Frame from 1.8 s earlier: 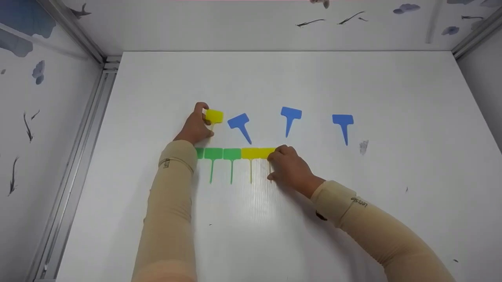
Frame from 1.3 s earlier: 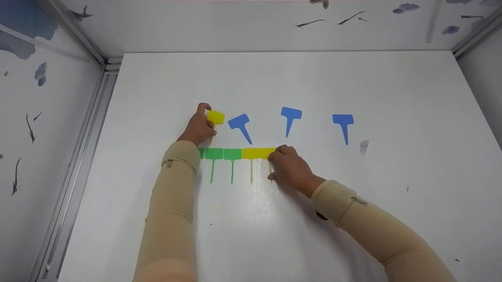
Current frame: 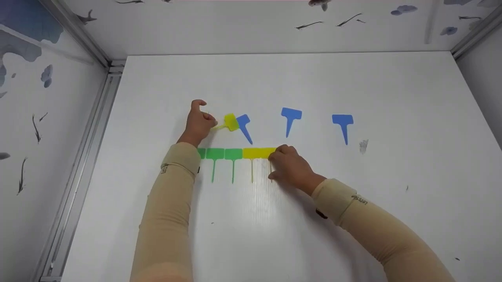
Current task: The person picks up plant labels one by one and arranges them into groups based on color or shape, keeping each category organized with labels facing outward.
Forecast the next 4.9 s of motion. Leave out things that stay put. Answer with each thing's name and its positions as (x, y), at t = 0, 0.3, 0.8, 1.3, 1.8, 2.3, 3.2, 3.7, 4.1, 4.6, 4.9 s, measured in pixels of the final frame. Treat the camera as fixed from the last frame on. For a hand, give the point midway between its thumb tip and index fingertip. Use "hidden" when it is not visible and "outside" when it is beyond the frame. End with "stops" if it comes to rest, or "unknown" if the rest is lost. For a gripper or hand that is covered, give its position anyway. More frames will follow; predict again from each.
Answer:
yellow plant label: (230, 123) (231, 124) (232, 124) (231, 124) (232, 123) (232, 123) (229, 123) (228, 120) (227, 120) (223, 116) (223, 111)
left hand: (216, 114) (220, 121) (226, 128) (228, 127) (233, 121) (234, 123) (232, 124) (230, 120) (230, 120) (227, 116) (226, 112)

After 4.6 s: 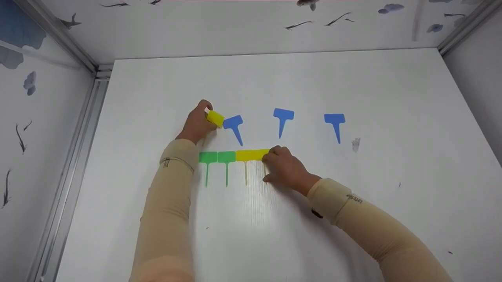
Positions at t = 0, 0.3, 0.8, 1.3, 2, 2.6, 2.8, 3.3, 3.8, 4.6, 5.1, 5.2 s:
yellow plant label: (215, 119) (215, 114) (214, 113) (223, 117) (243, 129) (261, 141) (267, 146) (277, 151) (288, 157) (290, 156) stops
left hand: (219, 119) (218, 114) (217, 113) (225, 117) (245, 130) (263, 142) (269, 145) (280, 151) (290, 155) stops
right hand: (267, 171) (267, 171) (267, 169) (275, 165) (293, 162) (303, 166) (305, 166) (310, 166) stops

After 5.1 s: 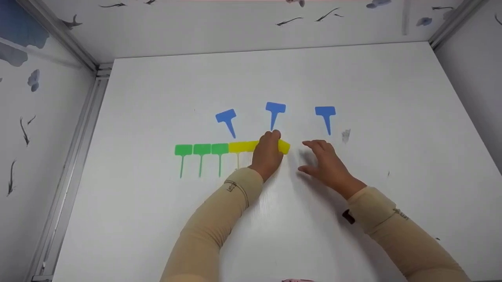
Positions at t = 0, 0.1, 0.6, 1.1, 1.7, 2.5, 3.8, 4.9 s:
yellow plant label: (283, 147) (284, 147) (280, 148) (280, 148) (279, 147) (277, 148) (273, 144) (273, 146)
left hand: (285, 145) (285, 145) (282, 146) (281, 147) (280, 146) (278, 147) (275, 143) (271, 135)

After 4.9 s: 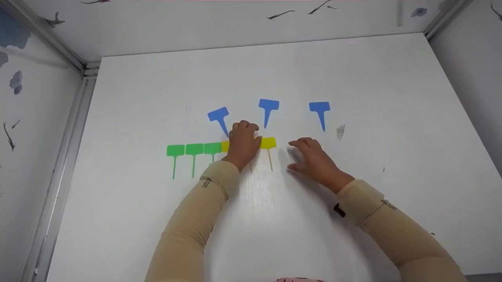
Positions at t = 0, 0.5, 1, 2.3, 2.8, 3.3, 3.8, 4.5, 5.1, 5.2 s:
left hand: (265, 133) (245, 126) (230, 124) (220, 121) (221, 121) (223, 121) (222, 121) (223, 118) stops
right hand: (291, 157) (283, 160) (280, 160) (273, 159) stops

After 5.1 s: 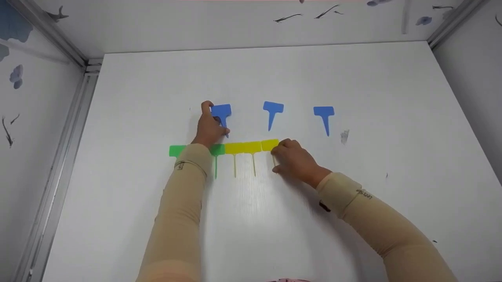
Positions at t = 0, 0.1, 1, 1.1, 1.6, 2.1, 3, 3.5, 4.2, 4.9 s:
blue T-shaped plant label: (222, 114) (221, 114) (224, 113) (224, 113) (229, 112) (234, 114) (243, 116) (255, 125) (270, 135) (281, 140)
left hand: (225, 118) (225, 118) (227, 116) (227, 116) (231, 115) (236, 117) (245, 120) (257, 129) (271, 137) (282, 141)
right hand: (276, 162) (277, 162) (275, 162) (276, 162) (276, 162) (276, 162) (275, 162) (282, 158) (295, 156) (302, 156)

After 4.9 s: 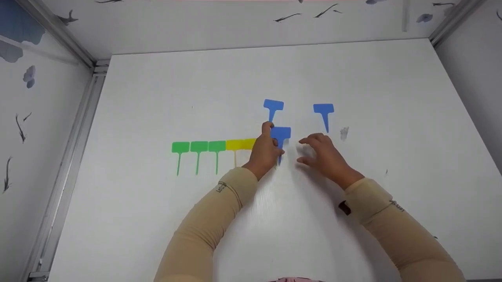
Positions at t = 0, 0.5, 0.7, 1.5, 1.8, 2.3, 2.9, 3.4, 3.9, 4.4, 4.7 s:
blue T-shaped plant label: (281, 136) (287, 140) (288, 141) (290, 141) stops
left hand: (282, 138) (288, 140) (289, 141) (293, 141) (293, 141) (294, 142) (295, 142) (295, 143) stops

